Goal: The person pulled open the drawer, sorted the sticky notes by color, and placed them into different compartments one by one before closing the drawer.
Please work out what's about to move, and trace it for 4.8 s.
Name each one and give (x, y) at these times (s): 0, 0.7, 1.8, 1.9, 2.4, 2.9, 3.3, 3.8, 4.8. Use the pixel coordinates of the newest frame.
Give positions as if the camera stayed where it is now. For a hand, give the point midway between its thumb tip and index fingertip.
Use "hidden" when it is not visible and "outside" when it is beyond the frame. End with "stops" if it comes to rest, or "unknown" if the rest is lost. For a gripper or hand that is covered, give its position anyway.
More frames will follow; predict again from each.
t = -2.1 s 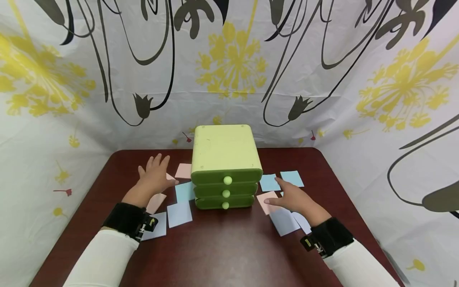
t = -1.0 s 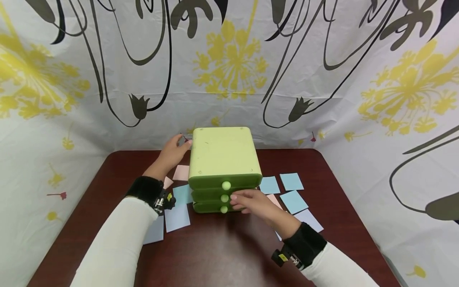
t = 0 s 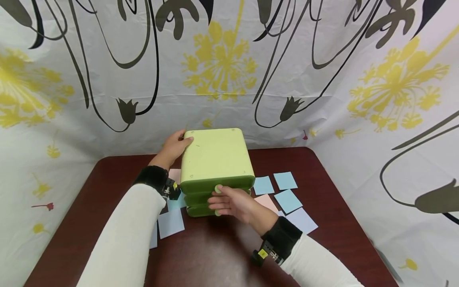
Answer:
green drawer with round knob: (218, 184) (218, 188) (220, 197) (220, 197) stops
right hand: (216, 192) (216, 195) (217, 210) (218, 211) (218, 216) (218, 220) (218, 223) (233, 232) (273, 209)

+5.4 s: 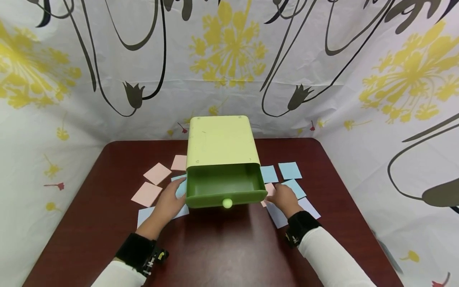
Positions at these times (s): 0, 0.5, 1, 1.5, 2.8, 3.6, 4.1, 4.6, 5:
pink sticky note: (269, 192) (268, 191) (268, 191) (269, 192) (260, 161) (224, 181) (223, 183) stops
left hand: (188, 186) (195, 194) (193, 202) (198, 205) (196, 211) (188, 214) stops
right hand: (273, 195) (272, 199) (272, 199) (274, 198) (271, 160) (229, 178) stops

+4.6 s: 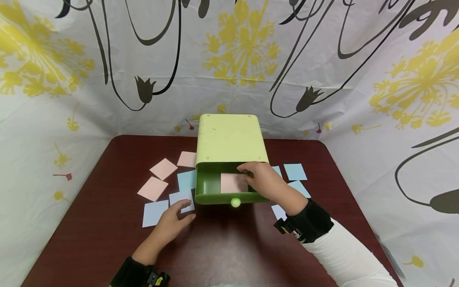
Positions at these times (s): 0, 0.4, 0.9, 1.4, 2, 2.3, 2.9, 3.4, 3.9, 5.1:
pink sticky note: (152, 189) (152, 189) (152, 189) (152, 189) (156, 187) (156, 187) (156, 188) (156, 187) (156, 187) (172, 164)
left hand: (194, 209) (192, 209) (167, 197) (148, 187) (149, 184) (150, 184) (151, 188) (150, 186) (152, 185) (167, 161)
right hand: (243, 176) (243, 176) (224, 187) (189, 205) (173, 222) (172, 228) (175, 225) (179, 222) (189, 216) (258, 191)

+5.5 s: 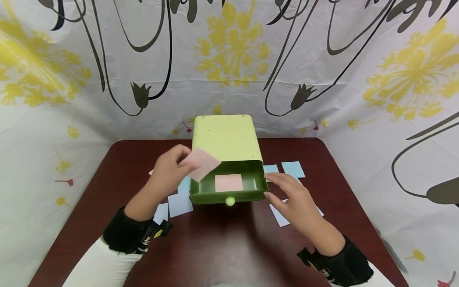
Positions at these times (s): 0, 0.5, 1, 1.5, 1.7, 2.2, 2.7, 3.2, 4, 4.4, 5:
pink sticky note: (200, 164) (229, 178) (232, 180) (233, 179) (233, 179) (228, 181) stops
pink sticky note: (151, 172) (151, 172) (151, 172) (151, 172) (151, 172) (151, 172) (151, 172) (151, 172) (162, 169) stops
left hand: (197, 163) (228, 177) (234, 182) (236, 179) (233, 178) (217, 176) (177, 168) (157, 168) (156, 167) (161, 169) (162, 172)
right hand: (268, 188) (282, 187) (284, 187) (283, 188) (283, 188) (274, 187) (242, 186) (206, 192) (174, 210) (171, 216) (173, 216)

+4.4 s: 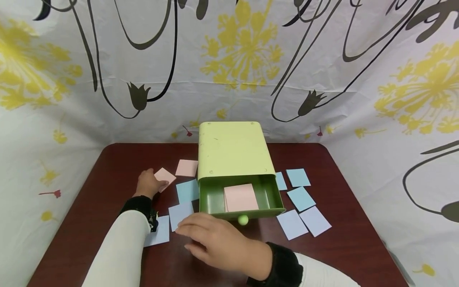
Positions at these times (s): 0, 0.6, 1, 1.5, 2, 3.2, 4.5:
pink sticky note: (164, 179) (165, 178) (163, 182) (164, 186) (156, 183) (211, 180) (248, 196)
left hand: (160, 177) (161, 180) (160, 184) (159, 186) (150, 180) (205, 176) (252, 190)
right hand: (183, 241) (184, 240) (186, 241) (192, 239) (207, 232) (267, 210) (293, 210)

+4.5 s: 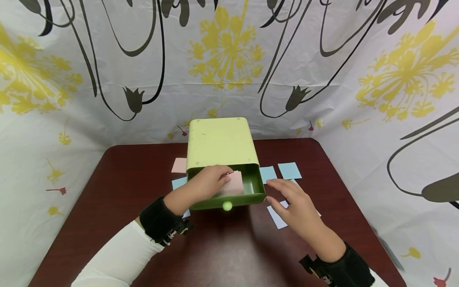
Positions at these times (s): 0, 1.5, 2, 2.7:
left hand: (235, 179) (173, 168) (161, 170) (164, 166)
right hand: (270, 194) (222, 210) (181, 240) (176, 246)

